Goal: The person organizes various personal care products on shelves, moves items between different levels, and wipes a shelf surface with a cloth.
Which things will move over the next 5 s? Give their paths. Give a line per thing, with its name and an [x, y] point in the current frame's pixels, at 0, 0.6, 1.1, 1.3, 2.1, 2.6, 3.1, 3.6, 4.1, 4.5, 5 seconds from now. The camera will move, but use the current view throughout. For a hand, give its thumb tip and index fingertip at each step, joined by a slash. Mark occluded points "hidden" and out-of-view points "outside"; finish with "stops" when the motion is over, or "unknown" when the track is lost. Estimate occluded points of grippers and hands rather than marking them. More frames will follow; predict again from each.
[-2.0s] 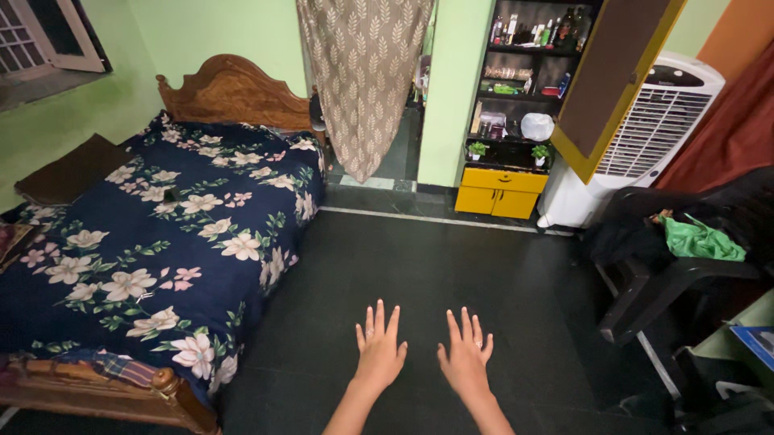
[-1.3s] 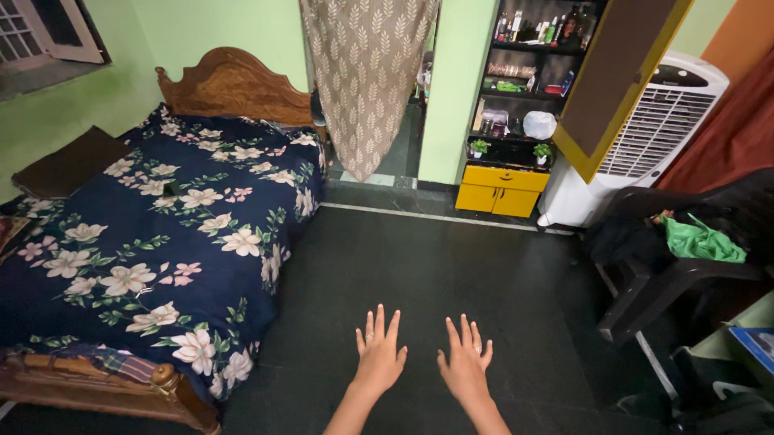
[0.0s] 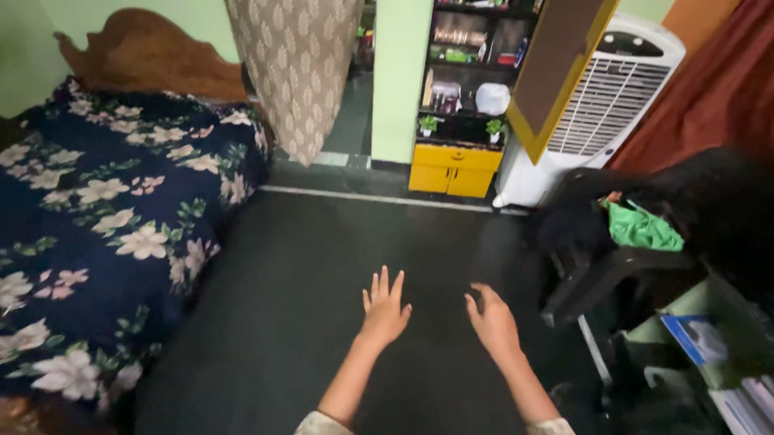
left hand: [409, 306]/[399, 270] [423, 248]/[418, 216] [432, 192]/[429, 166] [436, 178]/[433, 154] [446, 133]/[443, 115] [446, 107]/[447, 89] [451, 79]/[451, 62] [457, 69]/[456, 52] [459, 65]/[457, 50] [458, 58]/[456, 43] [452, 59]/[448, 46]
right hand: [465, 298]/[473, 283] [468, 244]/[474, 238] [470, 186]/[479, 168] [471, 173]/[480, 155] [475, 134]/[482, 123] [469, 109]/[475, 98] [482, 71]/[488, 61] [509, 15]/[525, 1] [499, 16]/[510, 0] outside outside

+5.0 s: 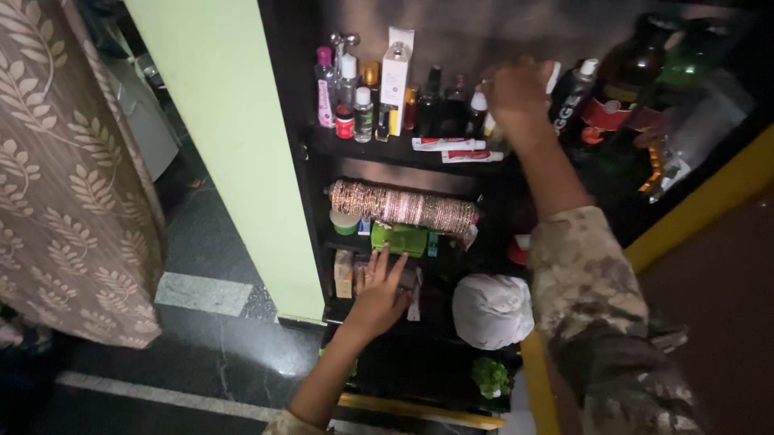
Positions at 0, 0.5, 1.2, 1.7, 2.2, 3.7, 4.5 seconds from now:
left hand: [410, 295]/[404, 254] [408, 298]/[402, 258] [402, 308]/[397, 268] [390, 361]/[396, 316] outside unknown
right hand: [482, 87]/[487, 82] [484, 86]/[478, 77] [513, 165]/[513, 151] [439, 356]/[443, 332] outside unknown

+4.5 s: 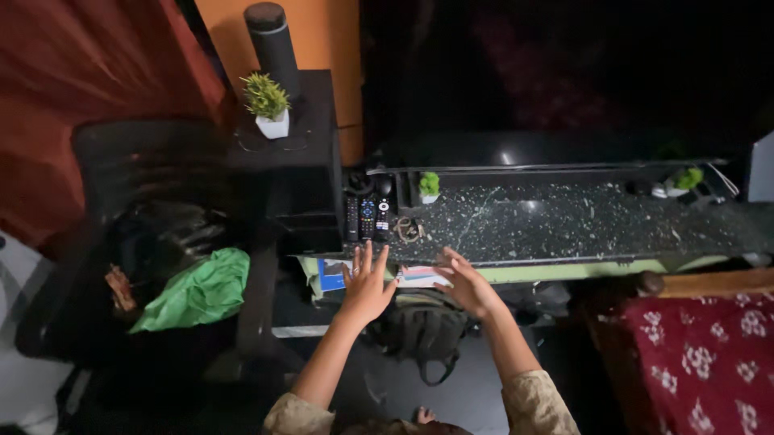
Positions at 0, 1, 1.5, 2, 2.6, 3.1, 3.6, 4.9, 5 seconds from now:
bunch of keys with keychain: [410, 228] [410, 228] [372, 233] [362, 219] [367, 222] [342, 215] stops
left hand: [397, 281]/[385, 245] [371, 276]/[359, 251] [359, 280]/[349, 253] [367, 275]/[363, 252] [368, 279]/[363, 254] [357, 269]/[347, 244] [350, 272]/[338, 249] [280, 231]/[275, 208] [286, 244]/[288, 226]
right hand: [456, 261]/[443, 250] [363, 264]/[369, 252] [365, 266]/[371, 252] [380, 262]/[387, 241] [388, 264]/[395, 252] [401, 221]/[410, 208] [396, 222]/[396, 213] [330, 240]/[320, 227] [350, 258]/[342, 247]

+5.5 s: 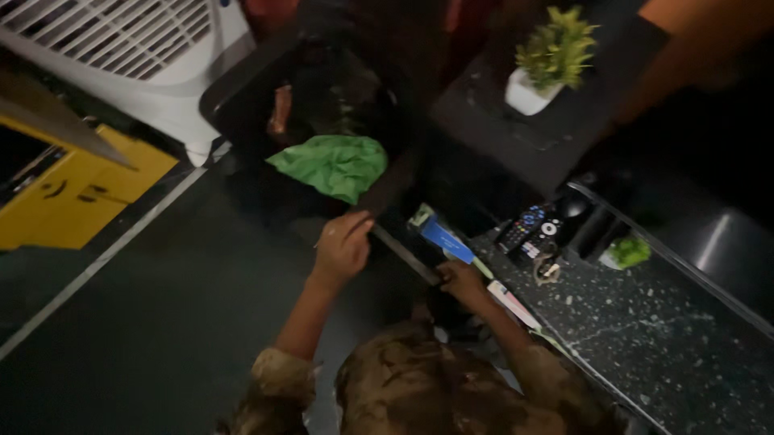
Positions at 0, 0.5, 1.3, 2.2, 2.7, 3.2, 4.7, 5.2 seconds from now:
dark plastic armchair: [333, 109] [333, 109] [395, 115] [406, 116] [381, 137] [394, 125] [417, 125] [419, 138]
left hand: [362, 235]/[367, 223] [272, 275]/[270, 257] [292, 136]/[290, 128] [293, 127]/[273, 101] [263, 168]/[242, 147] [270, 163]/[250, 143] [285, 125]/[262, 96] [281, 138]/[267, 104]
right hand: [440, 283]/[437, 264] [415, 271]/[410, 248] [410, 231]/[444, 236] [413, 239]/[466, 249] [399, 245]/[449, 246] [396, 225]/[452, 225] [412, 229]/[461, 236] [398, 248]/[459, 249]

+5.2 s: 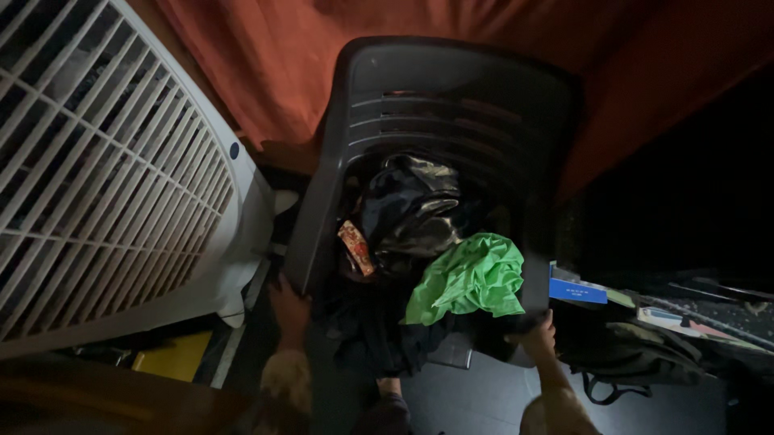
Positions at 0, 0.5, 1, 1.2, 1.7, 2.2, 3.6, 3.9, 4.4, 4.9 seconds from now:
dark plastic armchair: [429, 211] [421, 209] [418, 209] [416, 201] [410, 194] stops
bright green cloth: [470, 278] [470, 278] [470, 278] [470, 278] [470, 278] [463, 261] [469, 111] [468, 136] [452, 150] [439, 160]
rust-red curtain: [447, 22] [447, 22] [447, 22] [447, 22] [447, 22] [447, 22] [447, 22] [447, 22] outside outside
left hand: [311, 295]/[278, 270] [292, 305]/[270, 277] [300, 288]/[283, 267] [309, 300]/[291, 279] [309, 303]/[287, 286] [422, 270]/[422, 238] [455, 146]/[452, 129] [459, 173]/[445, 152] [455, 125]/[439, 101] [432, 151]/[416, 127]
right hand: [499, 335]/[556, 299] [497, 361]/[539, 311] [485, 339]/[512, 304] [488, 344]/[508, 309] [484, 325]/[510, 298] [441, 272]/[443, 238] [481, 149]/[464, 126] [482, 181]/[461, 159] [633, 1]/outside [586, 45]/[613, 9]

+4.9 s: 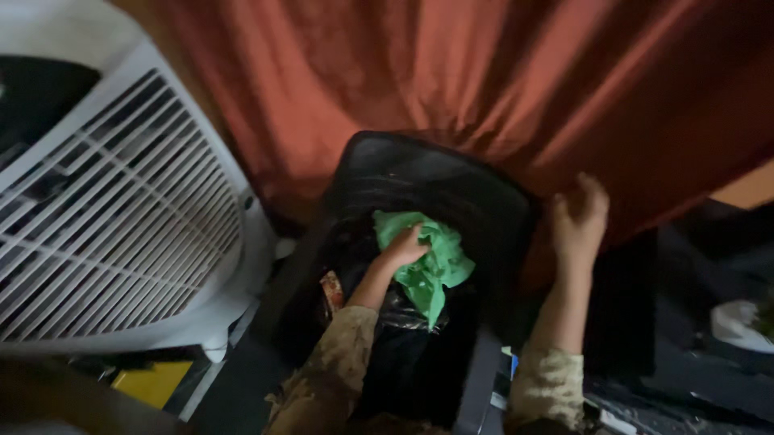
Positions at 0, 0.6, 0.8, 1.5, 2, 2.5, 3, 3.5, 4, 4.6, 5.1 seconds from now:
bright green cloth: [426, 257] [405, 298] [405, 298] [405, 298] [405, 298] [405, 298] hidden hidden hidden hidden hidden
white air cooler: [121, 211] [121, 211] [121, 211] [121, 211] [121, 211] [8, 225] outside outside outside outside outside
left hand: [427, 246]/[420, 222] [362, 333]/[348, 302] [341, 351]/[331, 343] [291, 411]/[287, 392] [169, 303]/[150, 294] outside outside outside outside outside [230, 375]/[241, 343]
right hand: [557, 199]/[581, 177] [375, 302]/[378, 278] [342, 319]/[350, 314] [264, 369]/[266, 356] [193, 295]/[190, 279] [88, 137]/[122, 124] [18, 86]/[62, 93] outside/[79, 57] outside/[91, 60] [130, 237]/[135, 233] outside

